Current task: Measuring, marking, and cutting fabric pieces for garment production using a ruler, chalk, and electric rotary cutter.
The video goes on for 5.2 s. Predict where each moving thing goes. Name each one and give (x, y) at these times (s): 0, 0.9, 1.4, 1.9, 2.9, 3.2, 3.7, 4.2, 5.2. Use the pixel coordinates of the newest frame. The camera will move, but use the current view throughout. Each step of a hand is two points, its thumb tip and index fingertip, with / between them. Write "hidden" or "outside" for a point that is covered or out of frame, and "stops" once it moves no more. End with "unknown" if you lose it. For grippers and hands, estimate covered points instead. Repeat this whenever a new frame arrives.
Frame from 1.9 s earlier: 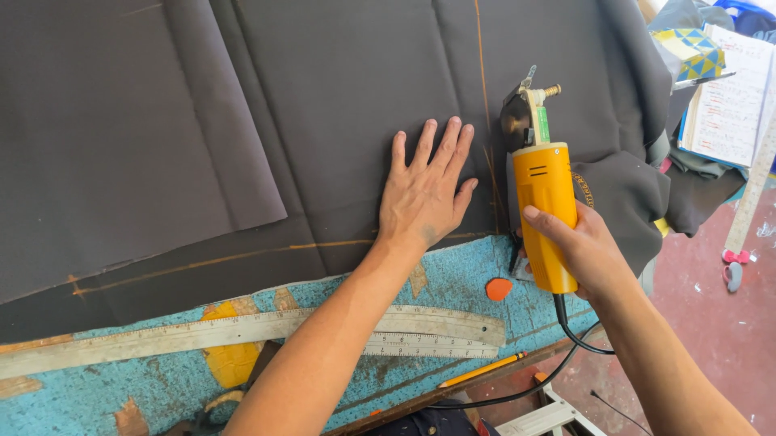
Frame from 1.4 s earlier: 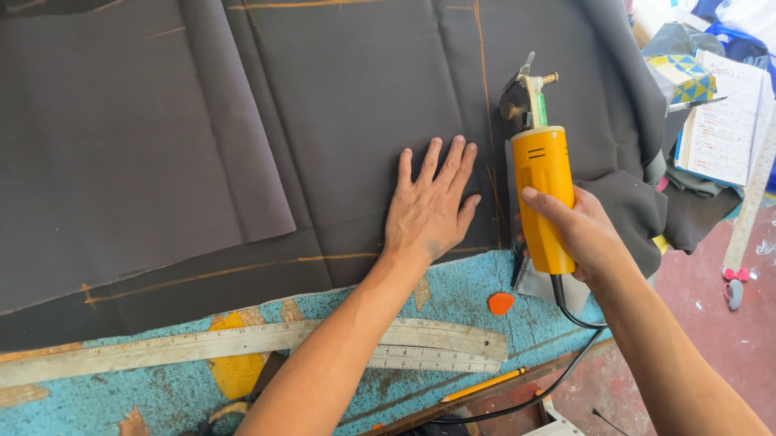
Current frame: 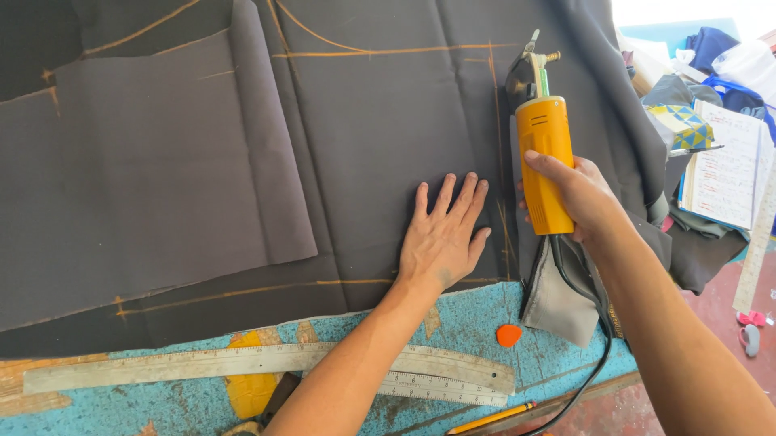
yellow electric rotary cutter: (543, 138) (540, 92) (535, 23) outside outside outside outside (764, 388) hidden
dark grey fabric offcut with gold selvedge lettering: (603, 151) (603, 151) (603, 151) (603, 151) (603, 151) (647, 196) outside (722, 72) (609, 81)
left hand: (487, 230)/(486, 185) (486, 231)/(485, 186) (488, 233)/(487, 187) (491, 229)/(485, 180) (557, 239)/(565, 160) (550, 226)/(558, 187) (754, 109)/(761, 95) (752, 60)/outside (549, 214)/(530, 161)
right hand: (519, 151)/(530, 165) (514, 105)/(532, 119) (515, 31)/(530, 54) outside outside/(762, 342) outside/(757, 380) outside/(733, 393) (760, 422)/(710, 375) unknown

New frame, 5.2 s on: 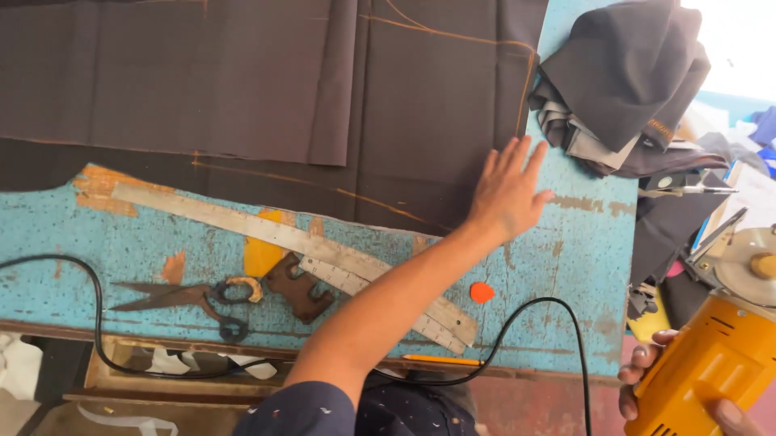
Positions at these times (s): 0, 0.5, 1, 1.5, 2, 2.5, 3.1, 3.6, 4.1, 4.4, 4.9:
yellow electric rotary cutter: hidden hidden (634, 249) (630, 256) (608, 254) (596, 257) (613, 255) (614, 258) (617, 262) (627, 235) (622, 231)
dark grey fabric offcut with gold selvedge lettering: (624, 82) (652, 85) (624, 141) stops
left hand: (551, 194)/(546, 142) (633, 150)/(618, 95) (485, 263)/(474, 244) (508, 295)/(499, 278) (477, 280)/(489, 243) (480, 273)/(493, 244) (497, 247)/(494, 249) (498, 242)/(495, 246) (499, 235)/(494, 234) stops

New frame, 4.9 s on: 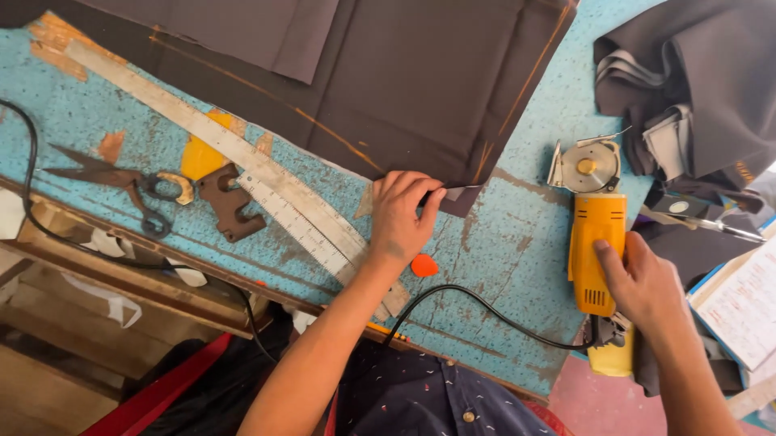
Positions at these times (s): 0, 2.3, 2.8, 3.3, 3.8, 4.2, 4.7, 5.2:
yellow electric rotary cutter: (595, 230) (594, 221) (594, 221) (594, 221) (595, 224) (596, 236) (600, 234) (620, 225)
left hand: (442, 191)/(442, 188) (439, 192)/(447, 168) (446, 195)/(446, 186) (469, 186)/(472, 166) (495, 161)/(505, 114) (497, 152)/(504, 103) (407, 180)/(398, 145) (525, 229)/(534, 188)

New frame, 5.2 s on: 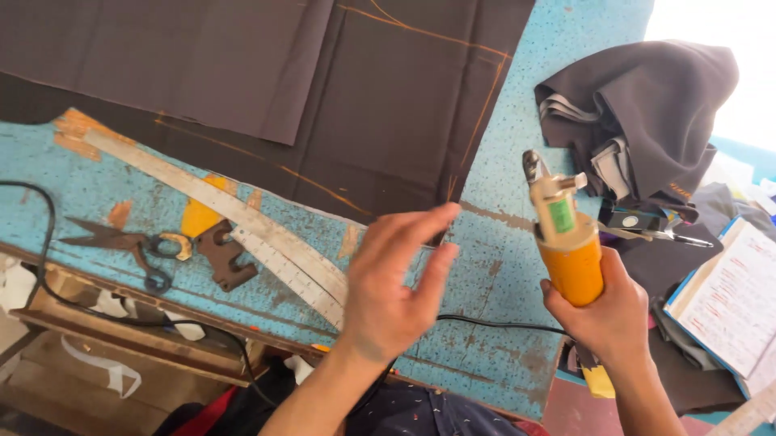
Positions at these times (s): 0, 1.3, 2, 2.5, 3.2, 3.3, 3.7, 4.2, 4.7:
yellow electric rotary cutter: (569, 242) (555, 266) (538, 272) (533, 268) (534, 270) (534, 270) (528, 269) stops
left hand: (451, 247)/(453, 213) (400, 231)/(410, 198) (405, 258)/(428, 241) (405, 255)/(426, 240) (408, 241)/(417, 242) (413, 242)/(420, 242) (410, 247)/(423, 241) (418, 245)/(420, 245) (421, 249)/(420, 238)
right hand: (549, 287)/(582, 271) (552, 304)/(564, 286) (548, 311)/(555, 292) (547, 305)/(561, 290) (547, 310)/(558, 295) (546, 309)/(560, 293) (539, 308)/(550, 293) stops

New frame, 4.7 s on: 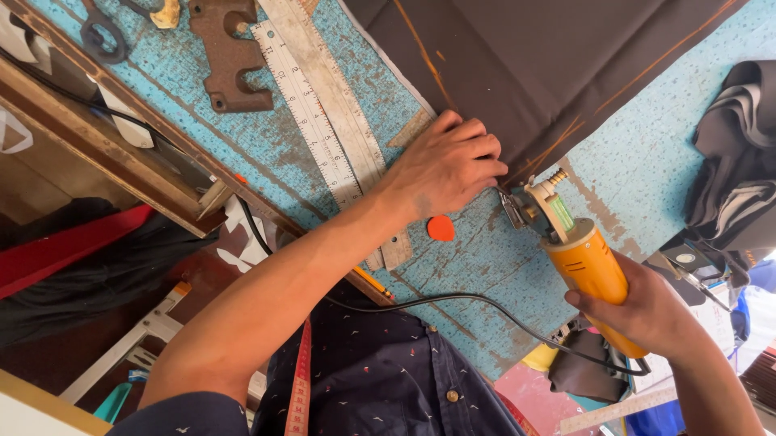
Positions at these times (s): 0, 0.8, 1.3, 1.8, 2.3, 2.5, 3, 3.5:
yellow electric rotary cutter: (584, 258) (580, 254) (577, 247) (569, 233) (559, 215) (553, 205) (540, 182) (525, 157)
left hand: (495, 182)/(503, 169) (488, 164)/(495, 170) (476, 142)/(474, 138) (457, 113)/(461, 111) (429, 71)/(430, 73) (417, 61)/(419, 62) (381, 41)/(386, 29) (375, 35)/(376, 20)
right hand: (571, 300)/(584, 288) (566, 297)/(581, 284) (561, 289)/(577, 276) (554, 277)/(574, 268) (544, 257)/(558, 246) (538, 248)/(550, 238) (523, 224)/(537, 214) (507, 202)/(525, 195)

